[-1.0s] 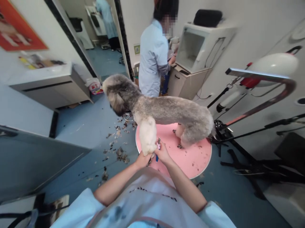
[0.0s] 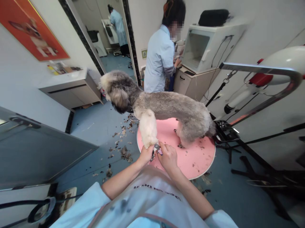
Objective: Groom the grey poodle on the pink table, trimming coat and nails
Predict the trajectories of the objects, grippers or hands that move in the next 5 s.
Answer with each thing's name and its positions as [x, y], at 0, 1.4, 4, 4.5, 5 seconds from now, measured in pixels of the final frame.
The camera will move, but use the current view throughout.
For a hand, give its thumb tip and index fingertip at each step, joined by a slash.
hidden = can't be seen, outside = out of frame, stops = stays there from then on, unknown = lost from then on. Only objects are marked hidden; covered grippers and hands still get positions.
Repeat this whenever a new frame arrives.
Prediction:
grey poodle: [156, 106] [157, 106] hidden [157, 113] [177, 111]
pink and blue nail clippers: [159, 150] [159, 149] hidden [209, 171] [239, 167]

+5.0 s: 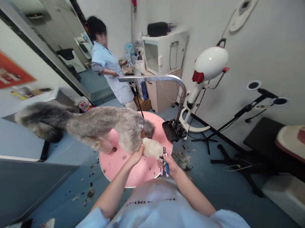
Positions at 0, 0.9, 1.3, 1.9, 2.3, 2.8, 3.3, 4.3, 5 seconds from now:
grey poodle: [93, 124] [99, 119] [99, 123] [99, 124] [100, 123] [104, 120] [104, 120] [109, 116] [112, 116]
pink and blue nail clippers: [165, 163] [164, 165] [166, 150] [164, 149] [161, 148] [166, 144] [157, 153] [152, 145] [156, 150]
left hand: [144, 145]/[146, 151] [162, 145]/[159, 144] [161, 146]/[159, 144] [157, 144]/[154, 142] [156, 143]/[154, 142] [156, 151]/[152, 142] [154, 153]/[151, 144] [148, 142]/[144, 143] [151, 147]/[149, 147]
right hand: [161, 155]/[161, 158] [159, 161]/[159, 157] [166, 151]/[165, 141] [163, 149]/[164, 139] [161, 148]/[161, 139] [162, 146]/[162, 141] [155, 146]/[153, 151] [148, 144]/[149, 143] [156, 152]/[154, 147]

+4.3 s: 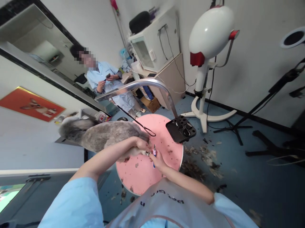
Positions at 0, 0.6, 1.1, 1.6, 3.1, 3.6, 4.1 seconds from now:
grey poodle: [104, 134] [104, 136] [101, 136] [96, 140] [102, 144] hidden hidden
pink and blue nail clippers: [154, 154] [160, 159] [157, 158] [155, 160] [139, 165] [160, 155] [165, 173]
left hand: [150, 152]/[146, 154] [151, 159]/[150, 159] [149, 159]/[151, 160] [148, 162]/[148, 162] [153, 161]/[152, 162] unknown
right hand: [149, 155]/[151, 152] [161, 161]/[157, 156] [157, 158]/[153, 150] [154, 161]/[151, 156] [139, 169]/[135, 165] [156, 159]/[156, 153] [159, 179]/[157, 172]

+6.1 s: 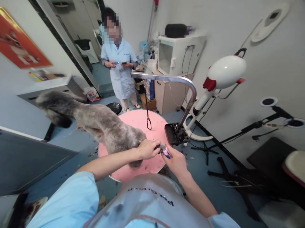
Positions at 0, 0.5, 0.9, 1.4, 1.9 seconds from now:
left hand: [159, 148]/[158, 146] [157, 155]/[156, 152] [157, 147]/[156, 145] [161, 148]/[161, 146] [165, 148]/[163, 146]
right hand: [164, 153]/[164, 144] [162, 157]/[163, 148] [160, 157]/[162, 147] [161, 153]/[164, 144] [164, 154]/[165, 146]

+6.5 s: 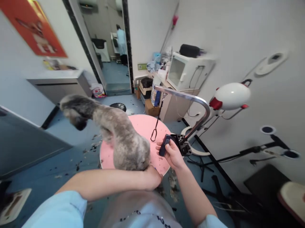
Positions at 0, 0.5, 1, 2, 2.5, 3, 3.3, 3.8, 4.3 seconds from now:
pink and blue nail clippers: hidden [155, 172] [158, 167] stops
black electric trimmer: [164, 145] [170, 147] [174, 139] [177, 142] [177, 139] [176, 145] [177, 145] stops
right hand: [165, 144]/[164, 140] [168, 150]/[170, 141] [170, 144]/[171, 139] [178, 139]/[178, 140] [178, 139]/[177, 135] [178, 142]/[178, 136] [178, 141]/[176, 138] [179, 140]/[178, 138] [180, 139]/[179, 139]

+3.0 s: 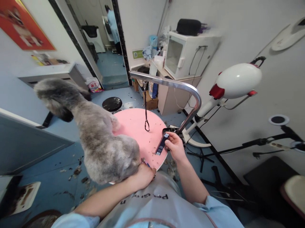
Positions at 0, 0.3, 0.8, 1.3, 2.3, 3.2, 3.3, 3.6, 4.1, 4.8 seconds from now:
black electric trimmer: [162, 144] [163, 144] [164, 144] [165, 144] [165, 140] [166, 143] [166, 144] [165, 147] [168, 152] [167, 152]
right hand: [165, 140]/[166, 133] [165, 139]/[164, 135] [165, 138]/[166, 136] [167, 138]/[168, 137] [165, 143]/[166, 137] [167, 148]/[170, 140] [170, 146]/[169, 141] [177, 141]/[170, 137] [175, 141]/[168, 137] [174, 141]/[167, 136]

